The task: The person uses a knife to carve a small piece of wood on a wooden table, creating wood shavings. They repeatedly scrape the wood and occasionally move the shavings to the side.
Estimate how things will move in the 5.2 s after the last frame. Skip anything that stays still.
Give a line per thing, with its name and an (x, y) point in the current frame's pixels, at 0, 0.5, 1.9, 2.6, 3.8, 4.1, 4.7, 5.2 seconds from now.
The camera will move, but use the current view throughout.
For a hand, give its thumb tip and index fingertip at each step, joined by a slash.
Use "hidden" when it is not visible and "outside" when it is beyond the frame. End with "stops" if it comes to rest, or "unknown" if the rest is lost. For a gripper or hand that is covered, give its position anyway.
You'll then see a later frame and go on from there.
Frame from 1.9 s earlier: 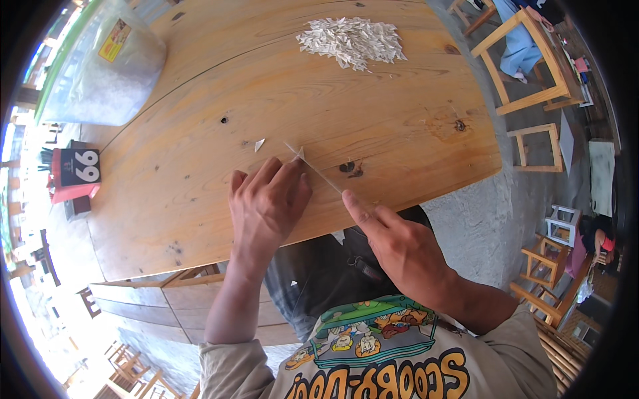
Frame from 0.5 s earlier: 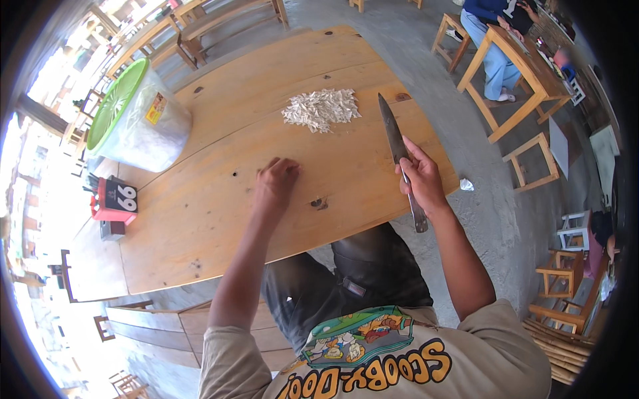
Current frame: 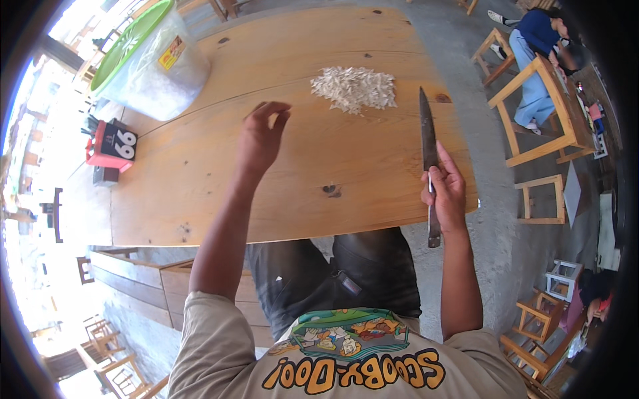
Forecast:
steel kitchen knife: (430, 163) (413, 170) (327, 204) (317, 192) (362, 161) (362, 161) (365, 160) (444, 126)
small pale wood chip: hidden (296, 161) (301, 181) (301, 180) (295, 177) (300, 173) (318, 153) hidden
left hand: (289, 116)/(288, 111) (289, 172)/(289, 165) (302, 208)/(298, 192) (299, 207)/(298, 196) (296, 191)/(297, 179) (294, 193)/(296, 179) (319, 198)/(315, 157) (342, 151)/(336, 112)
right hand: (428, 168)/(433, 142) (407, 182)/(413, 152) (354, 245)/(336, 205) (350, 229)/(326, 195) outside/(339, 390) (255, 328)/(260, 316) (402, 186)/(403, 173) (462, 170)/(463, 150)

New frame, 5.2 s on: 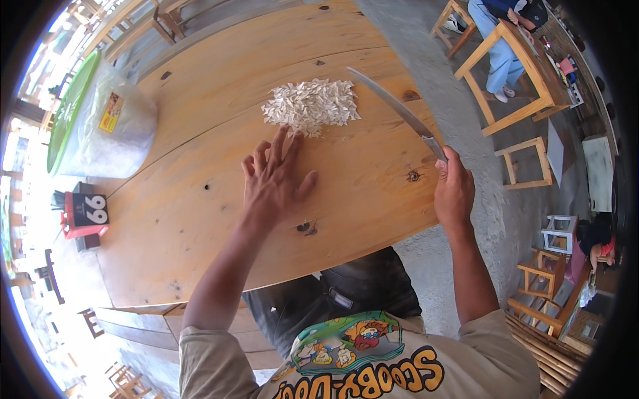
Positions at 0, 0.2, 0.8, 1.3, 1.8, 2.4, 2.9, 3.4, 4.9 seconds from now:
steel kitchen knife: (416, 126) (410, 129) (415, 119) (412, 116) (421, 112) (333, 178) (333, 216) (309, 213) (303, 218)
small pale wood chip: hidden hidden hidden (319, 65) (296, 87) (265, 211) (264, 217) stops
left hand: (311, 176)/(297, 135) (316, 156)/(312, 121) (337, 92)/(336, 88) (314, 73)/(312, 69) (288, 99)/(288, 97) (260, 215)/(257, 208) (268, 235)/(263, 225) (271, 247)/(266, 230) (261, 250)/(263, 233)
right hand: (441, 168)/(440, 148) (436, 168)/(434, 141) (430, 161)/(435, 135) (428, 155)/(432, 131) (432, 151)/(437, 127) (350, 221)/(339, 209) (349, 245)/(351, 248) (351, 224)/(335, 209) (340, 226)/(328, 213)

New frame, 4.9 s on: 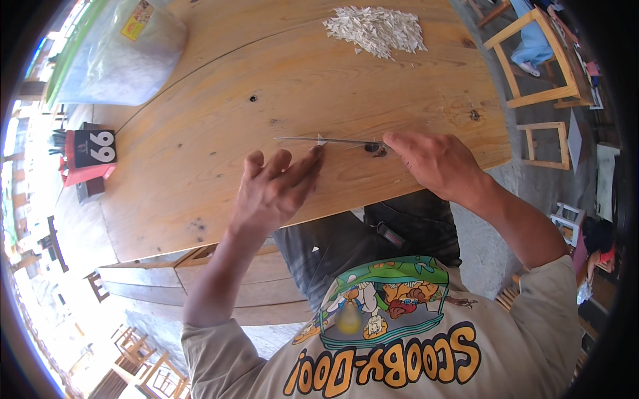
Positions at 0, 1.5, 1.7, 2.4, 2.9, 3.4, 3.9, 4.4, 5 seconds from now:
steel kitchen knife: (361, 143) (383, 93) (450, 67) (490, 79) (487, 78) (486, 79) (478, 85) (377, 165) (366, 169)
small pale wood chip: (321, 141) (312, 131) (315, 131) (324, 79) hidden hidden hidden hidden hidden
small pale wood chip: hidden hidden hidden hidden hidden hidden (345, 110) (334, 147) (335, 148)
left hand: (309, 178)/(315, 158) (314, 173)/(316, 147) (309, 155)/(313, 134) (322, 85)/(321, 82) (384, 37)/(382, 30) (383, 29)/(383, 27) (338, 111)/(340, 108) (327, 160)/(325, 152) (338, 178)/(333, 159)
right hand: (404, 154)/(391, 139) (413, 112)/(407, 103) (462, 90)/(454, 87) (493, 87)/(481, 81) (490, 86)/(479, 84) (489, 88)/(477, 82) (479, 92)/(478, 71) (402, 195)/(383, 154) (399, 206)/(377, 162)

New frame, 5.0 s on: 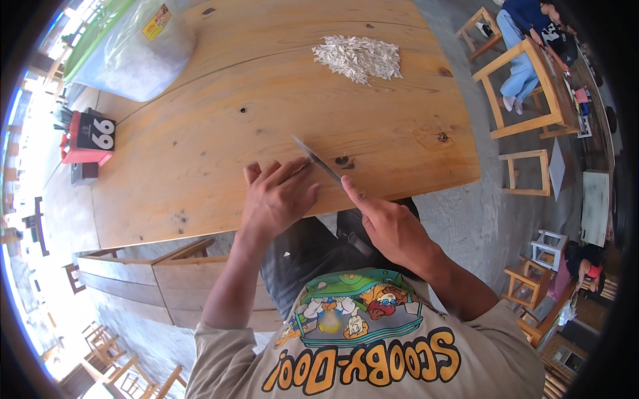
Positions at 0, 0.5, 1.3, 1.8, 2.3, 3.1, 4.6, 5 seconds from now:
steel kitchen knife: (337, 181) (333, 180) (313, 158) (410, 148) (453, 126) (449, 124) (324, 182) (323, 179)
left hand: (311, 188)/(308, 170) (313, 203)/(308, 173) (314, 196)/(312, 169) (303, 170)/(309, 158) (326, 117)/(330, 114) (372, 69)/(375, 66) (297, 197)/(296, 180) (292, 199)/(293, 183)
right hand: (367, 217)/(347, 174) (363, 224)/(344, 179) (341, 201)/(324, 155) (416, 162)/(414, 129) (455, 134)/(458, 109) (453, 135)/(454, 110) (362, 213)/(334, 182) (366, 204)/(333, 181)

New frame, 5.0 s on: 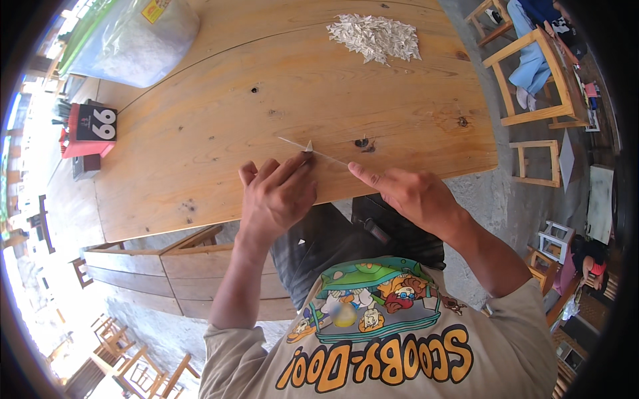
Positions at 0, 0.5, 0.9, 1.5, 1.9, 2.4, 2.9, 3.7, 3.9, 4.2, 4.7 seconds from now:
steel kitchen knife: (340, 163) (339, 159) (337, 160) (346, 156) (338, 153) (335, 155) (332, 156) (329, 147) (354, 121) (427, 100) (465, 106)
left hand: (307, 184)/(308, 167) (301, 183)/(305, 167) (296, 181)/(304, 167) (291, 177)/(297, 165) (300, 181)/(306, 158) (301, 179)/(302, 159) (302, 181)/(304, 158) (295, 177)/(300, 153) (296, 186)/(301, 155) (299, 190)/(303, 154) (311, 172)/(306, 118)
right hand: (384, 189)/(352, 165) (385, 185)/(351, 162) (384, 184)/(347, 161) (367, 175)/(346, 140) (362, 168)/(364, 161) (359, 168)/(363, 161) (363, 165)/(362, 161) (348, 157)/(354, 155) (373, 136)/(378, 135) (437, 111)/(438, 124) (473, 110)/(461, 121)

